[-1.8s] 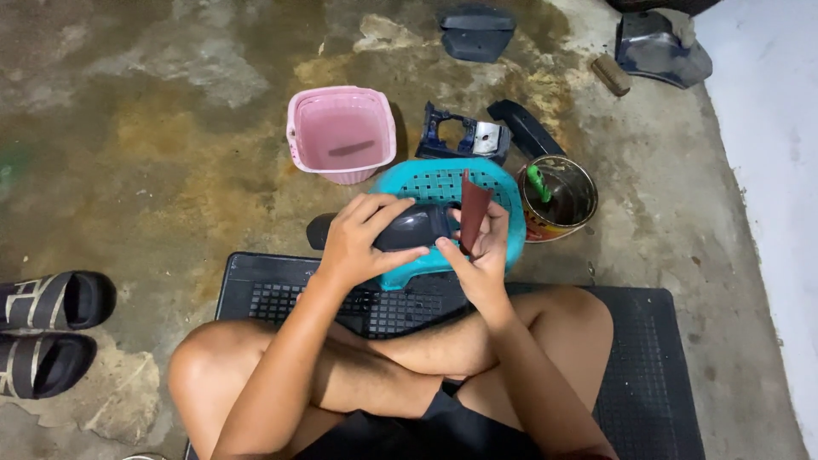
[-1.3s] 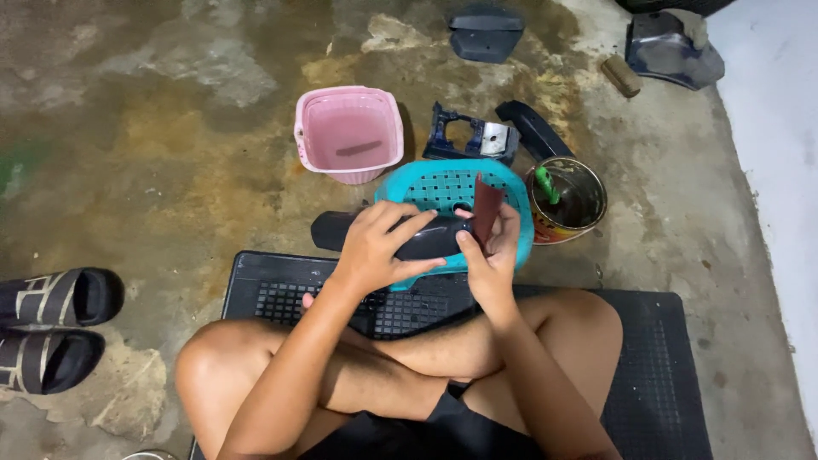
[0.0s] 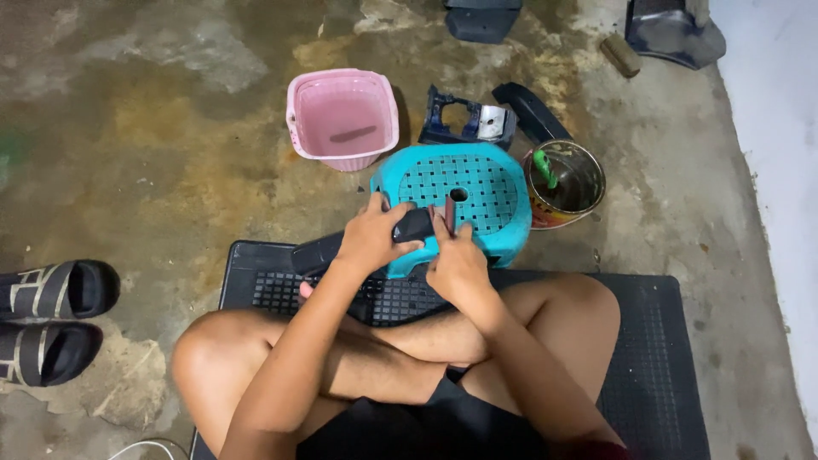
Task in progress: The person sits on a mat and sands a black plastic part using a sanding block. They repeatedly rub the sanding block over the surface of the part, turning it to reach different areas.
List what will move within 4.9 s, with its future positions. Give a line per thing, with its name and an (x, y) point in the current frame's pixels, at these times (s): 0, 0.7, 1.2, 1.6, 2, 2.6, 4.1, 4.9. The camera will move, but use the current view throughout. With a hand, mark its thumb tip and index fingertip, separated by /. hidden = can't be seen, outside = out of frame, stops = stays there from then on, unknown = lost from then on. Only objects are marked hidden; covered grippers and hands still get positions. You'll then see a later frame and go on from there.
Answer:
right hand: (439, 260)/(440, 216) (433, 249)/(438, 209) (431, 242)/(437, 204) (426, 247)/(437, 206) (435, 252)/(434, 208) (443, 252)/(444, 212) (438, 215)/(429, 201) (443, 237)/(434, 216)

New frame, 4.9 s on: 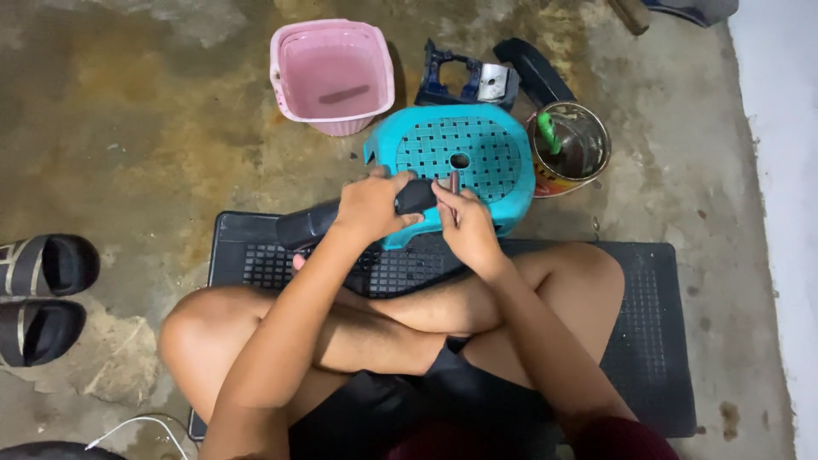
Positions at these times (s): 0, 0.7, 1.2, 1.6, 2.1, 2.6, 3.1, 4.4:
long black plastic part: (360, 212) (361, 213) (361, 213) (360, 201) (357, 190) (365, 209) (367, 218) (372, 225)
folded reddish-brown sandpaper: (454, 192) (455, 191) (449, 177) (471, 192) (465, 186) (457, 186) (459, 175) (463, 171)
left hand: (420, 217)/(415, 178) (418, 217)/(414, 177) (416, 217)/(414, 178) (411, 201)/(402, 161) (408, 190)/(393, 143) (418, 218)/(415, 171) (424, 233)/(425, 185) (434, 246)/(436, 198)
right hand: (443, 206)/(434, 184) (445, 202)/(434, 180) (440, 190)/(428, 172) (462, 206)/(448, 184) (461, 199)/(460, 182) (453, 196)/(459, 202) (451, 177)/(458, 195) (456, 180)/(460, 197)

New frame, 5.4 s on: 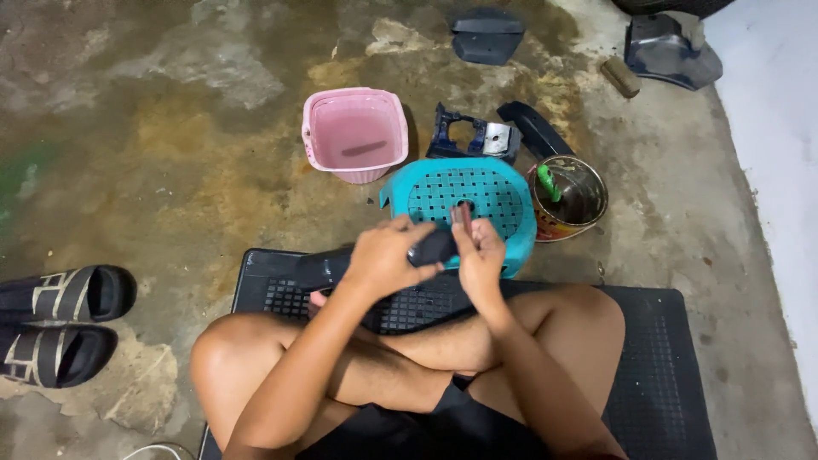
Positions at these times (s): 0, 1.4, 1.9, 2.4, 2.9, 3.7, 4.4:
long black plastic part: (378, 258) (374, 249) (376, 246) (386, 256) (383, 253) (375, 237) (367, 232)
folded reddish-brown sandpaper: (461, 220) (460, 222) (463, 218) (469, 208) (466, 211) (504, 211) (472, 228)
left hand: (436, 273)/(435, 229) (429, 258)/(426, 215) (432, 259)/(431, 215) (446, 273)/(445, 232) (442, 268)/(441, 225) (422, 248)/(419, 200) (417, 234)/(407, 194)
right hand: (460, 223)/(460, 239) (454, 225)/(460, 239) (458, 221)/(463, 240) (465, 214)/(473, 226) (461, 215)/(464, 230) (503, 196)/(501, 201) (463, 224)/(464, 229)

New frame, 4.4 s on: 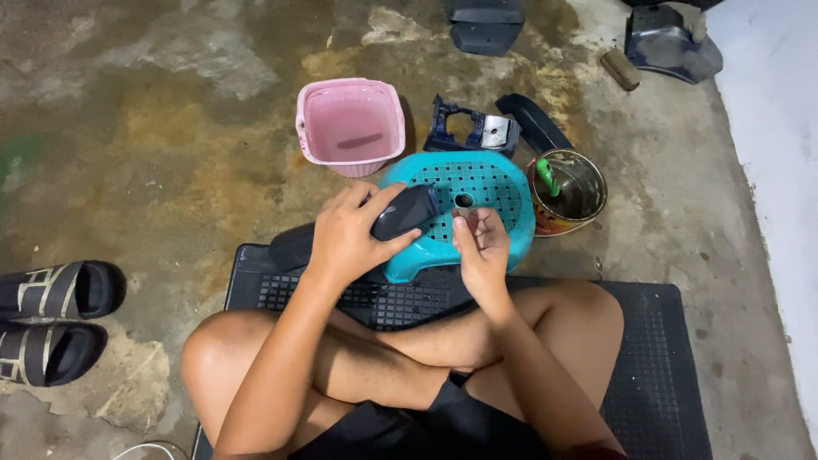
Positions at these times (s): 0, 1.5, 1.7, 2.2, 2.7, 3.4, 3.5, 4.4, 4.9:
long black plastic part: (360, 227) (381, 248) (380, 251) (376, 250) (372, 239) (382, 250) (374, 238) (364, 230) (368, 235)
folded reddish-brown sandpaper: (469, 224) (472, 213) (470, 211) (466, 219) (461, 225) (474, 203) (468, 210) (462, 221) (465, 224)
left hand: (412, 230)/(402, 188) (436, 264)/(436, 220) (438, 264)/(438, 221) (437, 253)/(429, 210) (428, 242)/(421, 201) (442, 261)/(439, 219) (433, 246)/(429, 203) (415, 228)/(407, 189) (425, 243)/(423, 199)
right hand: (460, 220)/(461, 225) (460, 206)/(475, 230) (459, 207)/(471, 232) (454, 209)/(472, 233) (452, 216)/(470, 240) (466, 195)/(481, 217) (464, 205)/(478, 228) (454, 218)/(454, 201) (454, 217)/(452, 211)

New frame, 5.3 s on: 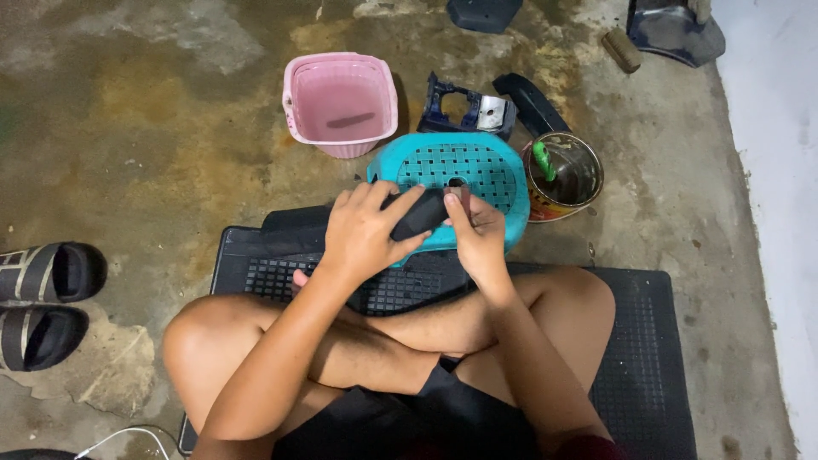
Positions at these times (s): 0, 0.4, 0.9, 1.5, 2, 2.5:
long black plastic part: (359, 222) (367, 231) (374, 236) (363, 227) (362, 227) (361, 237)
folded reddish-brown sandpaper: (459, 202) (469, 199) (468, 196) (457, 205) (467, 212) (447, 230)
right hand: (449, 199)/(441, 206) (455, 186)/(456, 225) (458, 189)/(456, 217) (440, 201)/(439, 200) (463, 181)/(458, 204) (437, 215)/(442, 217)

